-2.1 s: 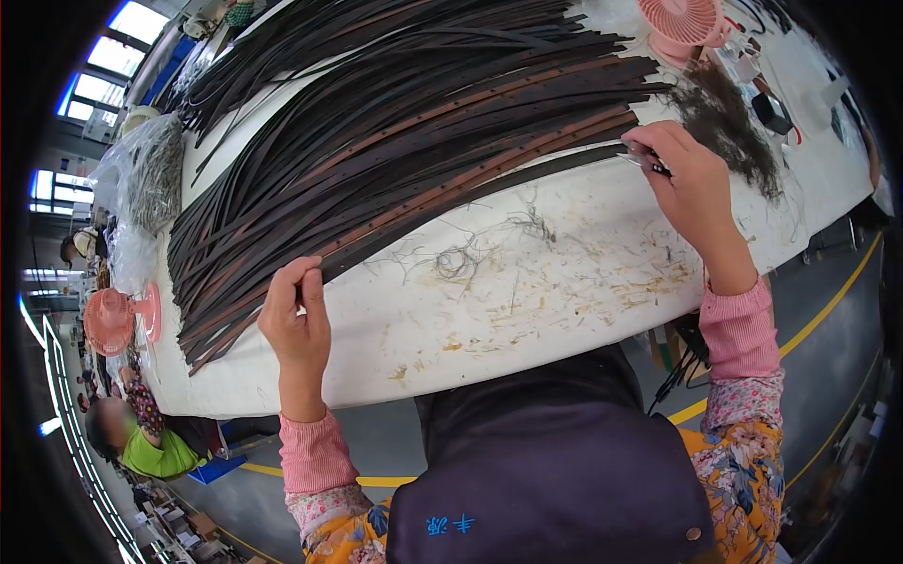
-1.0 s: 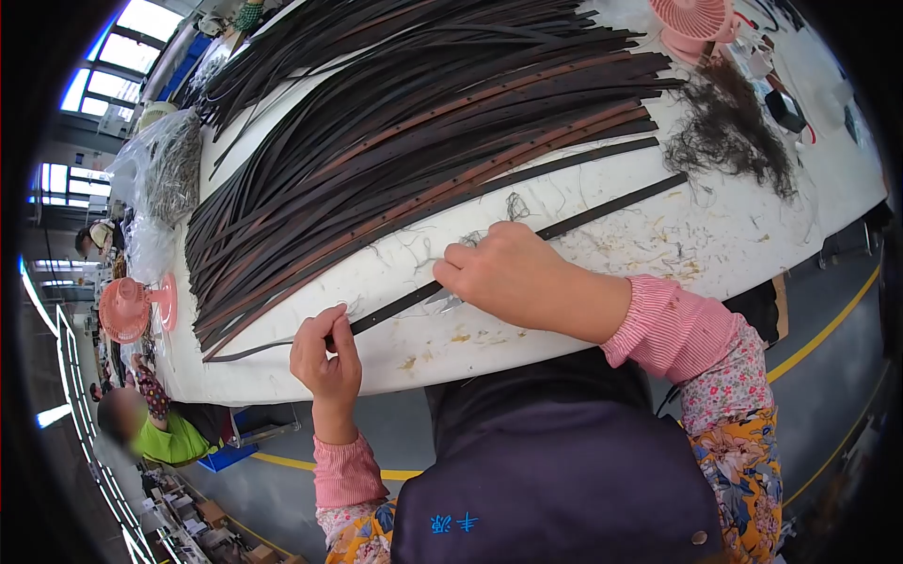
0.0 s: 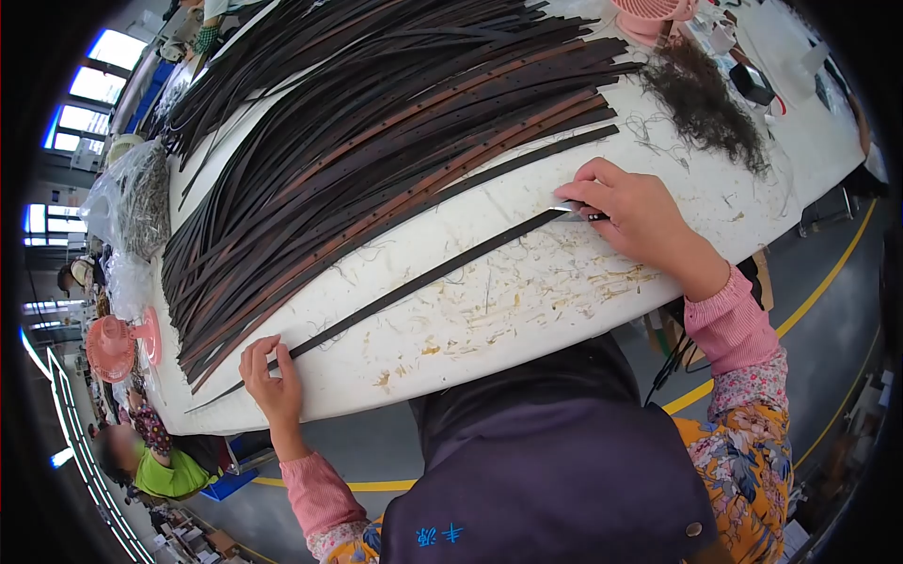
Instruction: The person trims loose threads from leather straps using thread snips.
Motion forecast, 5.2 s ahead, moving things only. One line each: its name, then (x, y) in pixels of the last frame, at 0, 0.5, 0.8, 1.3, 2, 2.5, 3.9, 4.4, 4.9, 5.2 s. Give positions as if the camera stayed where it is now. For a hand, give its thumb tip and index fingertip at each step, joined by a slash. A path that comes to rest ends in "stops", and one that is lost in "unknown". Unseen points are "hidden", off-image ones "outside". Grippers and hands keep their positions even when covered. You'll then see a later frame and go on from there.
black leather strap: (402, 290) (400, 312) (390, 320) (412, 300) (415, 303) (386, 313) (389, 313) (402, 303) (405, 303) (390, 310)
thread snips: (581, 211) (594, 227) (592, 225) (603, 210) (594, 225) (588, 230) (509, 277) (520, 269) stops
left hand: (282, 348)/(281, 341) (525, 282)/(522, 252) (478, 270)/(478, 273) (401, 280)/(387, 251) (396, 242)/(394, 248) (482, 280)/(490, 262) (477, 279)/(473, 274) (448, 282)/(450, 260) (390, 270)/(392, 248) (456, 298)/(455, 263)
right hand: (591, 214)/(571, 194) (573, 238)/(564, 240) (572, 241)/(553, 244) (583, 228)/(564, 230) (578, 239)/(556, 243) (576, 244)/(563, 230) (525, 292)/(524, 272) (530, 283)/(546, 274) (536, 285)/(535, 262) (532, 282)/(542, 270)

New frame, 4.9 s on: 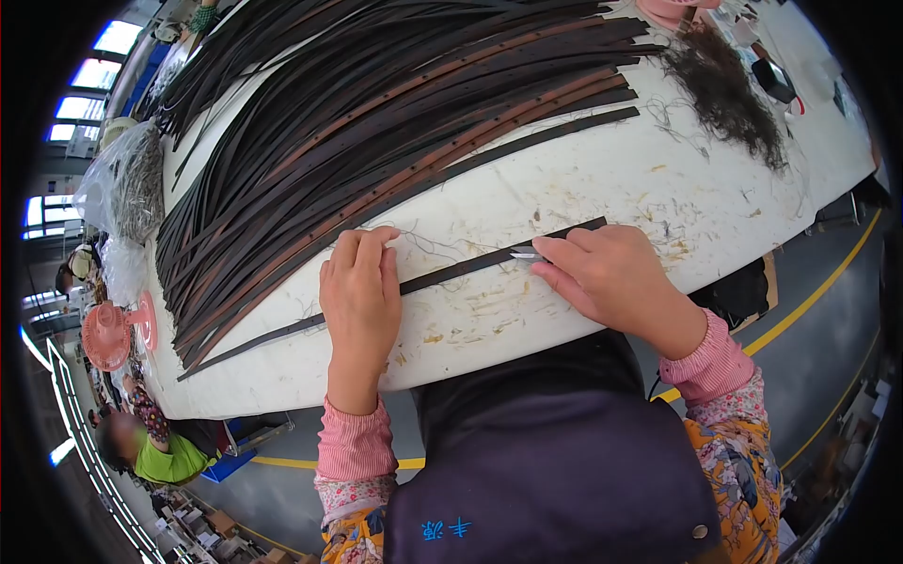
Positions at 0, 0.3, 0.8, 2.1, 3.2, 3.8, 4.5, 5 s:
black leather strap: (406, 288) (390, 295) (370, 304) (413, 293) (446, 281) (440, 285) (440, 284) (411, 289)
thread snips: (531, 254) (531, 254) (490, 273) (519, 267) (524, 274) (513, 269) (505, 270) (511, 265)
left hand: (391, 253)/(393, 229) (461, 284)/(461, 246) (449, 265)/(445, 262) (409, 266)/(406, 264) (462, 270)/(463, 254) (471, 272)/(474, 263) (472, 271)/(474, 263) (388, 278)/(388, 261)
right hand: (547, 273)/(548, 248) (543, 270)/(555, 257) (501, 289)/(519, 278) (526, 276)/(532, 256) (535, 291)/(532, 262) (526, 287)/(525, 264) (522, 286)/(516, 264) (524, 281)/(524, 262)

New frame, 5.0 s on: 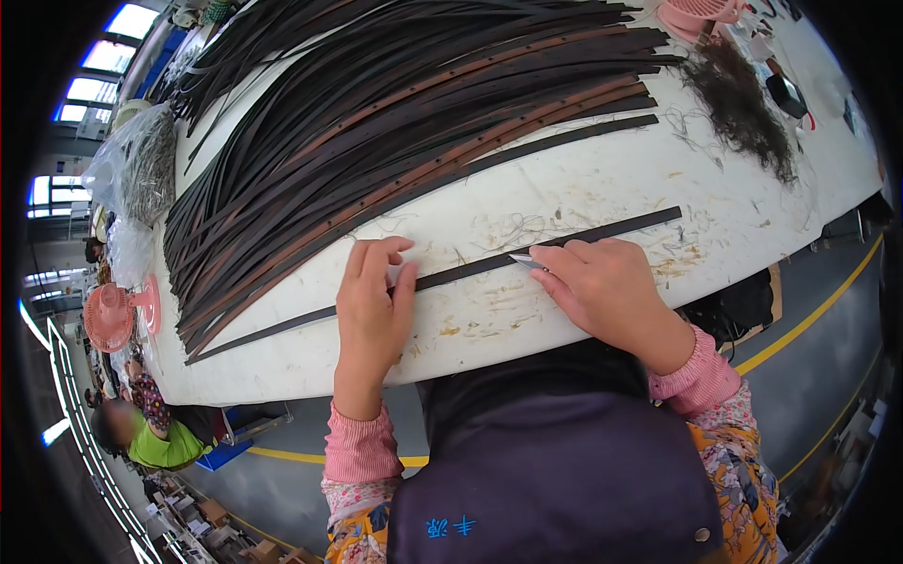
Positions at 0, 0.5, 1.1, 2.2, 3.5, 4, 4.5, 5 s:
black leather strap: (430, 281) (447, 277) (446, 277) (456, 261) (454, 260) (447, 272) stops
thread snips: (532, 261) (517, 270) (510, 265) (511, 265) (485, 257) (519, 253) (500, 267) (497, 264)
left hand: (408, 268)/(409, 250) (464, 268)/(470, 259) (463, 268)/(469, 260) (449, 268)/(453, 257) (448, 267)/(452, 258) (471, 259)/(466, 252) (423, 240)/(430, 220) (442, 246)/(439, 220)
right hand: (544, 278)/(544, 258) (532, 286)/(531, 264) (525, 284)/(525, 261) (526, 284)/(526, 261) (502, 273)/(509, 261) (526, 267)/(530, 247) (518, 286)/(516, 264) (515, 283)/(513, 263)

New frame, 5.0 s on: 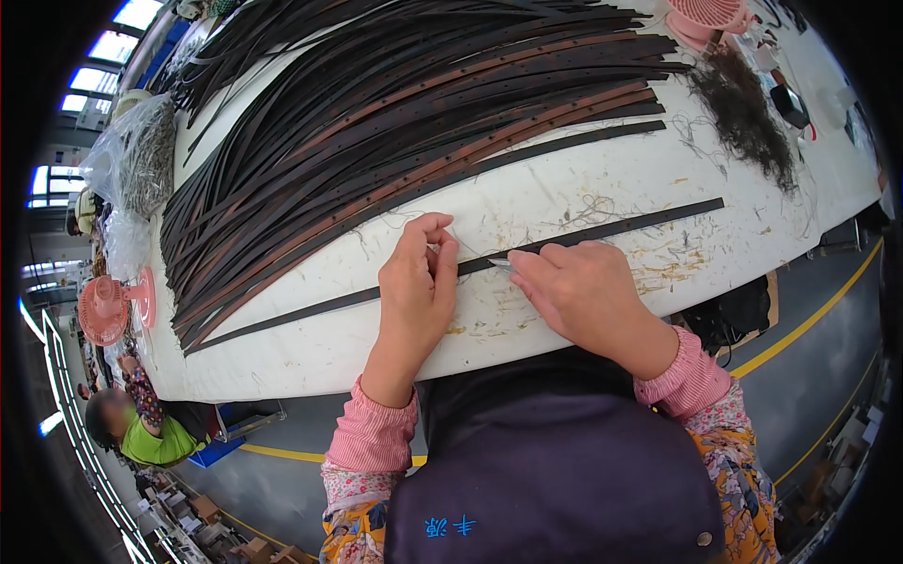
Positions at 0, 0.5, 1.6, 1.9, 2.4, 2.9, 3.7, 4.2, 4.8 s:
black leather strap: (463, 268) (463, 268) (483, 270) (482, 270) (492, 266) (482, 269) (493, 266) (495, 265) (467, 272)
thread snips: (505, 264) (579, 235) (517, 270) (516, 270) (541, 268) (521, 269) stops
left hand: (450, 244)/(448, 217) (391, 274)/(388, 251) (471, 278)/(472, 265) (472, 279)/(473, 265) (488, 269)/(491, 257) (462, 244)/(460, 243) (490, 258)/(490, 254) (490, 256)/(488, 252) (441, 258)/(447, 239)
right hand: (523, 283)/(521, 263) (569, 252)/(575, 219) (531, 290)/(531, 261) (533, 290)/(531, 265) (547, 286)/(553, 256) (537, 290)/(537, 262) (532, 280)/(548, 272) stops

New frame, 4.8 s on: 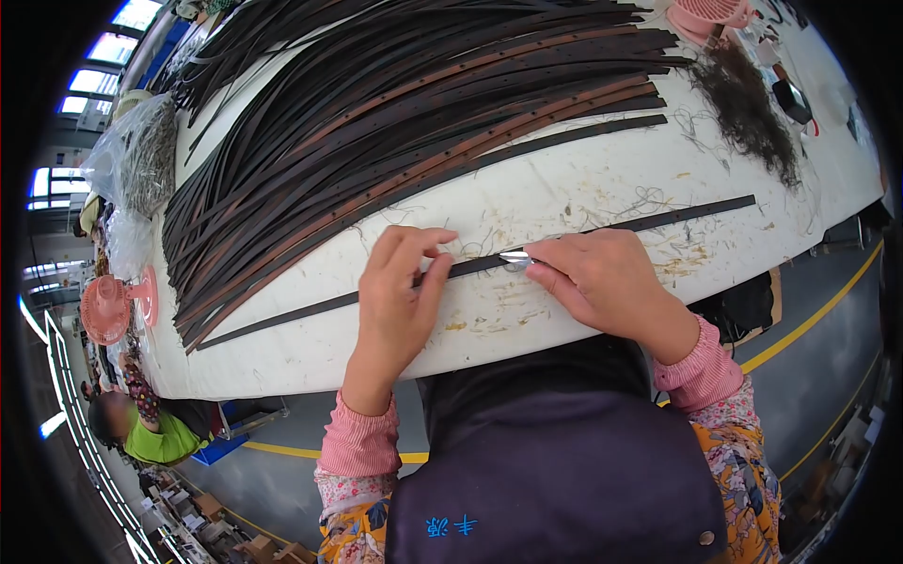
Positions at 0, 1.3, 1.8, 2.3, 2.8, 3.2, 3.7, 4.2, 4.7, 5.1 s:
black leather strap: (470, 266) (470, 266) (451, 272) (457, 269) (454, 271) (456, 270) (454, 272) (447, 281) (424, 243) (406, 285)
thread snips: (521, 258) (517, 257) (478, 269) (483, 268) (473, 276) (471, 276) (511, 246) (471, 298) (642, 206) (630, 226)
left hand: (441, 253)/(446, 234) (337, 238)/(331, 227) (444, 280)/(444, 262) (452, 267)/(448, 260) (442, 260)/(439, 257) (442, 261)/(440, 258) (379, 253)/(371, 223) (423, 287)/(425, 279) (267, 291)/(269, 283) (514, 277)/(516, 236)
right hand: (536, 271)/(548, 265) (529, 271)/(541, 261) (493, 288)/(505, 276) (499, 287)/(501, 264) (491, 295)/(488, 270) (506, 290)/(496, 273) (511, 271)/(516, 241) (501, 285)/(475, 264) (659, 215)/(646, 198) (618, 235)/(610, 231)

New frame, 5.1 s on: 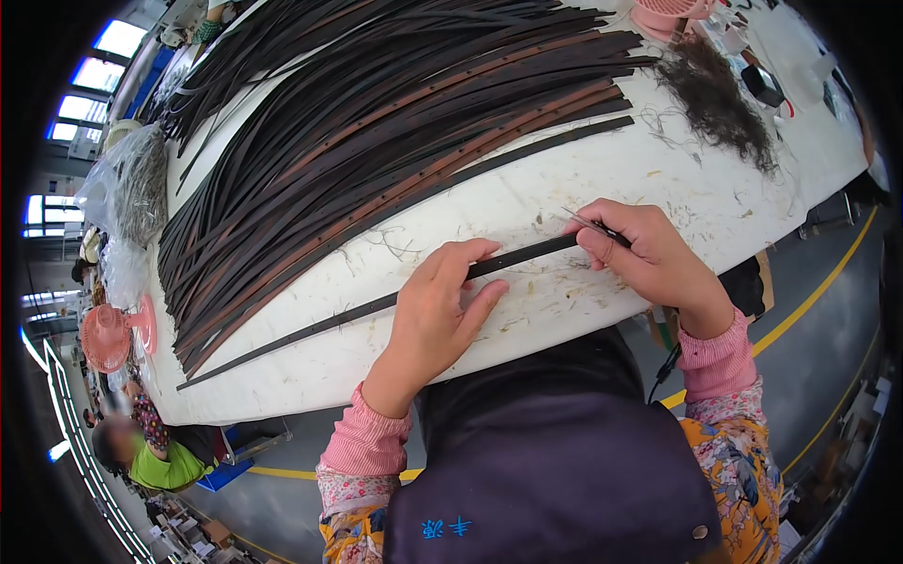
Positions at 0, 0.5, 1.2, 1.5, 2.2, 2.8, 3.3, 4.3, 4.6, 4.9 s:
black leather strap: (388, 302) (394, 301) (396, 296) (396, 296) (396, 297) (396, 296) (396, 295) (386, 293) (392, 296) (419, 280)
thread snips: (598, 228) (697, 169) (541, 272) (534, 271) (534, 271) (527, 267) (524, 267) (541, 256) stops
left hand: (491, 288)/(488, 249) (488, 277)/(495, 253) (486, 253)/(482, 252) (486, 253)/(482, 252) (486, 254)/(482, 253) (485, 252)/(481, 251) (487, 251)/(481, 250) (482, 265)/(483, 245) (482, 250)/(477, 245) (405, 243)/(405, 223)
right hand: (586, 239)/(580, 235) (683, 153)/(672, 115) (551, 293)/(554, 267) (544, 291)/(550, 267) (543, 290)/(549, 267) stops

